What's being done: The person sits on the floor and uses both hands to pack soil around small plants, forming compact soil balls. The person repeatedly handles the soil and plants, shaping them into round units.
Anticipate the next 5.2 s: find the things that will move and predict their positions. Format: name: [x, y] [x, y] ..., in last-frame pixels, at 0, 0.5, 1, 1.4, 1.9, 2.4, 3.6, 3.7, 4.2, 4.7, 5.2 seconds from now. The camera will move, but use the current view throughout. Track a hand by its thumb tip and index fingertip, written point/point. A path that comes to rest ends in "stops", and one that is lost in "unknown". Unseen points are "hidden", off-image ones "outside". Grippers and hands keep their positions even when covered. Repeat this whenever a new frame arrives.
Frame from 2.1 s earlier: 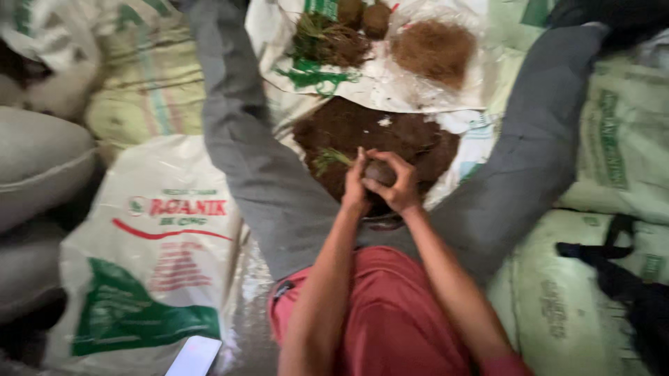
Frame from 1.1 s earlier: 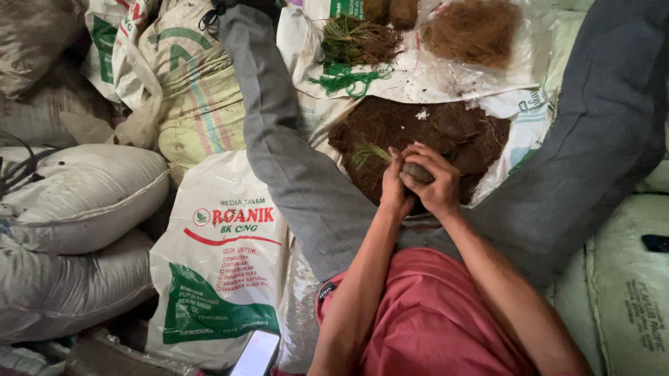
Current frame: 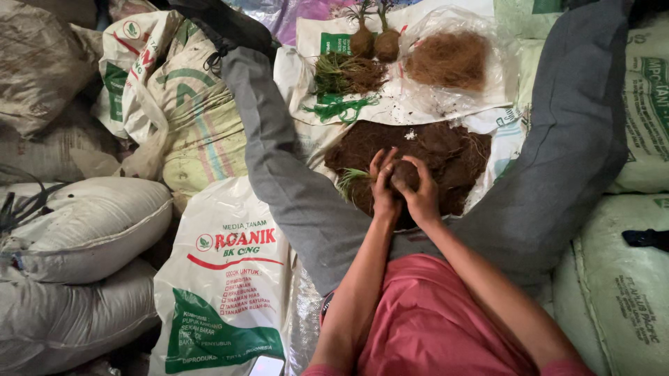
soil ball with small green plant: [403, 175] [401, 182] [445, 200] [417, 185] [404, 185] [402, 181] [401, 174] [401, 174] [401, 175] [403, 178] [407, 177]
left hand: [387, 169]/[383, 151] [383, 176]/[382, 157] [417, 192]/[428, 176] [395, 175]/[404, 166] [391, 174]/[396, 165] [388, 171]/[393, 161] [387, 167]/[393, 157] [387, 167]/[393, 157] [399, 172]/[395, 159] [405, 175]/[399, 157] [394, 172]/[395, 158]
right hand: [395, 179]/[406, 160] [394, 184]/[401, 166] [427, 197]/[439, 183] [408, 180]/[416, 168] [406, 170]/[402, 168] [400, 170]/[398, 165] [393, 171]/[403, 156] [395, 171]/[403, 157] [409, 167]/[405, 159] [414, 168]/[409, 163] [405, 170]/[406, 164]

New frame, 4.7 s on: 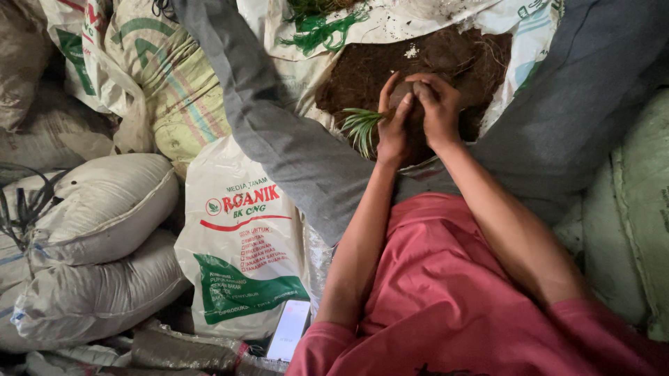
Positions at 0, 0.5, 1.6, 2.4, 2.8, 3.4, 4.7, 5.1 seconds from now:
left hand: [407, 98]/[398, 75] [394, 96]/[394, 77] [389, 103]/[391, 81] [389, 102]/[406, 87] [390, 99]/[412, 87] [399, 102]/[410, 87] [381, 99]/[389, 85] [387, 95]/[392, 82]
right hand: [418, 86]/[411, 82] [406, 92]/[407, 83] [396, 94]/[401, 84] [401, 95]/[424, 69] [410, 89]/[420, 74] [428, 85]/[425, 79] [403, 98]/[410, 87] [404, 99]/[409, 86]

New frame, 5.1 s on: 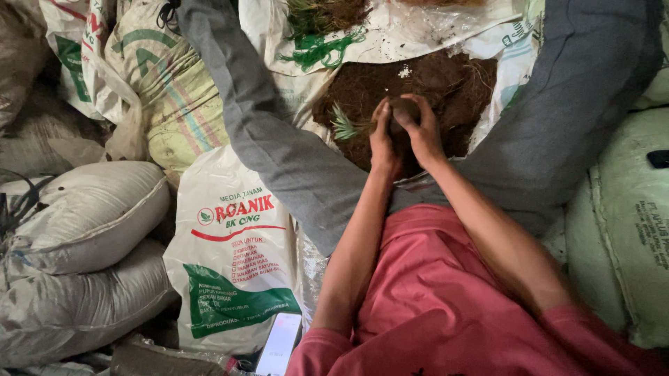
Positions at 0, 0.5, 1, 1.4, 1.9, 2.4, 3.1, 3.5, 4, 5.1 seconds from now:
left hand: [384, 110]/[388, 99] [388, 109]/[392, 97] [379, 117]/[386, 103] [382, 117]/[387, 102] [386, 116]/[389, 106] [396, 117]/[398, 106] [391, 111]/[393, 100] [380, 109]/[397, 103] [386, 113]/[394, 106] [394, 115]/[399, 98]
right hand: [400, 114]/[404, 102] [400, 116]/[409, 99] [388, 126]/[397, 97] [387, 120]/[398, 100] [391, 112]/[398, 106] [404, 103]/[402, 109] [402, 104]/[404, 103] [384, 116]/[394, 100] [396, 108]/[401, 96] [411, 106]/[403, 107]

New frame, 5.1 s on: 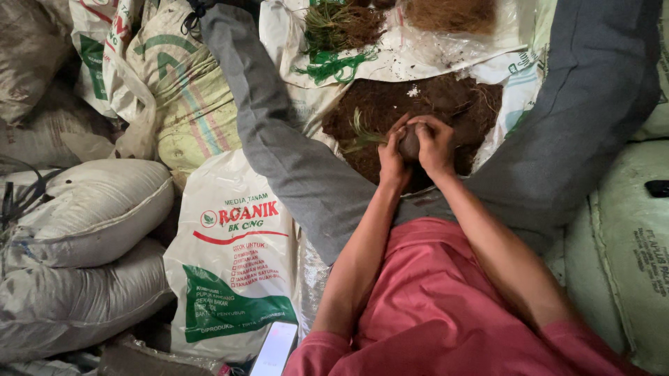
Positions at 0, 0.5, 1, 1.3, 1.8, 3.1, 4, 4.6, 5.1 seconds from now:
right hand: [419, 124]/[411, 124] [417, 120]/[411, 119] [417, 124]/[412, 124] [419, 123]/[412, 124] [425, 123]/[412, 122] [414, 120]/[409, 121] [420, 126]/[412, 123] [418, 128]/[406, 124] [406, 136]/[403, 123]

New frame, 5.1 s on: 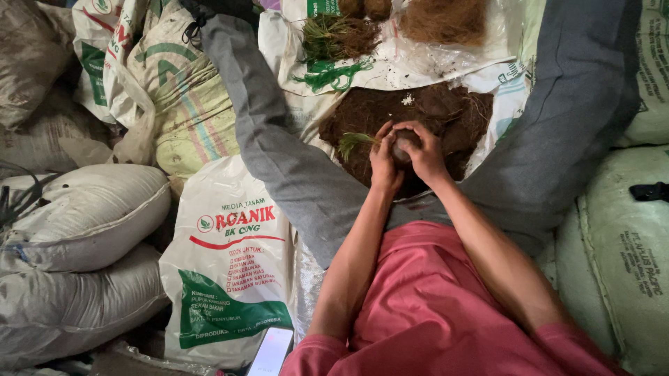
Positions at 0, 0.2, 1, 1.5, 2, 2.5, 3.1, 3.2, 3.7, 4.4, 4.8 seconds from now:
left hand: [390, 135]/[391, 122] [392, 133]/[391, 120] [404, 133]/[395, 119] [406, 134]/[402, 119] [427, 146]/[394, 119] [410, 135]/[395, 121] [406, 134]/[406, 121] [409, 134]/[410, 123] [398, 134]/[402, 120] stops
right hand: [401, 141]/[397, 129] [399, 143]/[400, 127] [417, 129]/[408, 122] [421, 127]/[411, 125] [433, 122]/[418, 124] [421, 128]/[416, 126] [435, 123]/[417, 126] [433, 122]/[415, 127] [420, 129]/[409, 132] [411, 134]/[405, 133] [405, 135]/[406, 131]

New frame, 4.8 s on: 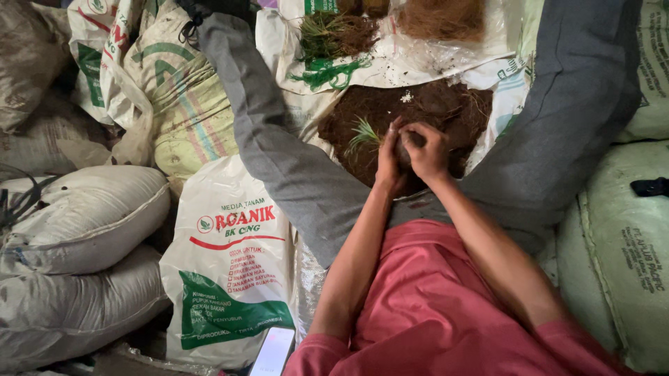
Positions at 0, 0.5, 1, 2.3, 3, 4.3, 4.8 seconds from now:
left hand: [393, 131]/[400, 117] [396, 137]/[399, 119] [395, 136]/[399, 122] [401, 134]/[405, 126] [407, 137]/[402, 122] [396, 133]/[402, 119] [421, 144]/[410, 123]
right hand: [404, 133]/[405, 129] [409, 132]/[403, 133] [412, 127]/[406, 125] [417, 126]/[409, 126] [419, 126]/[411, 126] [418, 130]/[410, 131] [423, 131]/[415, 131]

